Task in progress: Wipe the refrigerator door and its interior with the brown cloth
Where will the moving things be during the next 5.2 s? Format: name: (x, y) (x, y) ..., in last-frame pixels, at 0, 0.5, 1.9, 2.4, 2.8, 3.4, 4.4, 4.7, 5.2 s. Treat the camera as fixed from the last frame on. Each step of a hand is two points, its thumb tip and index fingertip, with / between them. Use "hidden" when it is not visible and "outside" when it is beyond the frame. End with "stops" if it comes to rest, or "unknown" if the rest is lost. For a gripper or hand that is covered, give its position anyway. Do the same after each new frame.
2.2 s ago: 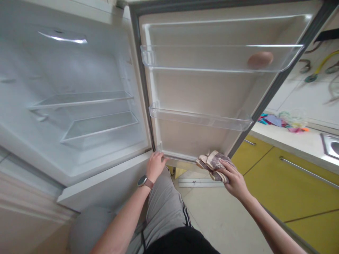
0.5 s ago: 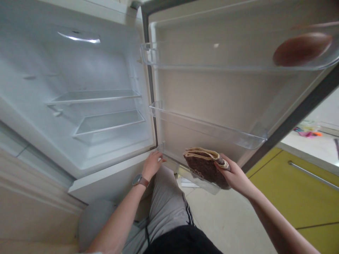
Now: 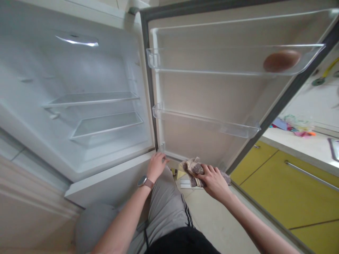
brown patterned cloth: (196, 173) (185, 167) (231, 184) (212, 187) (184, 180) (208, 195) (171, 206) (199, 170) (198, 170)
white refrigerator door: (220, 92) (218, 94) (213, 92) (215, 94) (215, 97) (215, 97) (218, 99) (220, 98) (221, 97)
right hand: (204, 181)/(195, 175) (186, 175)/(181, 171) (223, 191)/(224, 187) (217, 186)/(215, 182) (188, 178)/(184, 174) (214, 190)/(211, 187) (178, 198)/(170, 199) (204, 185)/(201, 175) (202, 180)/(197, 173)

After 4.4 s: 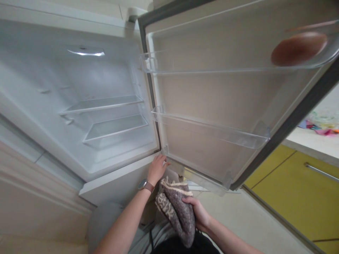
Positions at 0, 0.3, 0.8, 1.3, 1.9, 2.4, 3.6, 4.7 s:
brown patterned cloth: (175, 208) (203, 172) (203, 172) (196, 168) stops
right hand: (182, 200)/(175, 200) (208, 187)/(205, 177) (207, 182)/(202, 174) (199, 177)/(197, 169) stops

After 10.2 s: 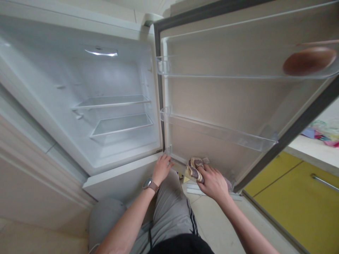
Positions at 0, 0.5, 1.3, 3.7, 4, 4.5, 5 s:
brown patterned cloth: (198, 169) (198, 169) (197, 169) hidden (251, 124) (244, 130) (211, 125)
white refrigerator door: (230, 100) (230, 100) (230, 100) (229, 106) (228, 109) (229, 107) (229, 105)

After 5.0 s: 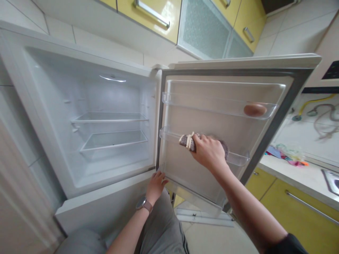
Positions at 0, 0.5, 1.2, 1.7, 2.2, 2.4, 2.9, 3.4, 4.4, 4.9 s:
brown patterned cloth: (201, 143) (168, 132) (225, 146) (203, 139) (171, 130) (163, 116) (165, 129) (183, 140) (246, 168) (213, 163)
white refrigerator door: (215, 128) (208, 126) (205, 125) (204, 123) (204, 124) (203, 124) (203, 126) stops
right hand: (193, 146)/(195, 138) (159, 137)/(161, 130) (224, 151)/(223, 142) (199, 142)/(203, 140) (161, 129)/(163, 130) (163, 121)/(163, 119) (154, 137)/(154, 137) (181, 158)/(177, 149) (233, 173)/(233, 169) (219, 166)/(217, 157)

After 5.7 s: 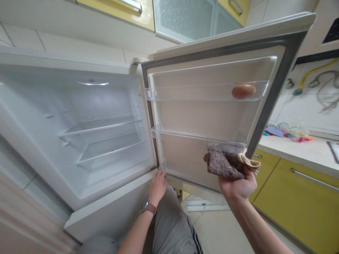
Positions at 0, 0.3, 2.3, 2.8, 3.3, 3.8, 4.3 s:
brown patterned cloth: (230, 162) (210, 158) (290, 128) (242, 130) (209, 135) (175, 132) (182, 133)
right hand: (245, 165)/(240, 155) (222, 156)/(217, 150) (273, 139)/(262, 132) (220, 135)/(223, 135) (181, 133)/(186, 133) (150, 131)/(153, 130) (161, 134)/(163, 131)

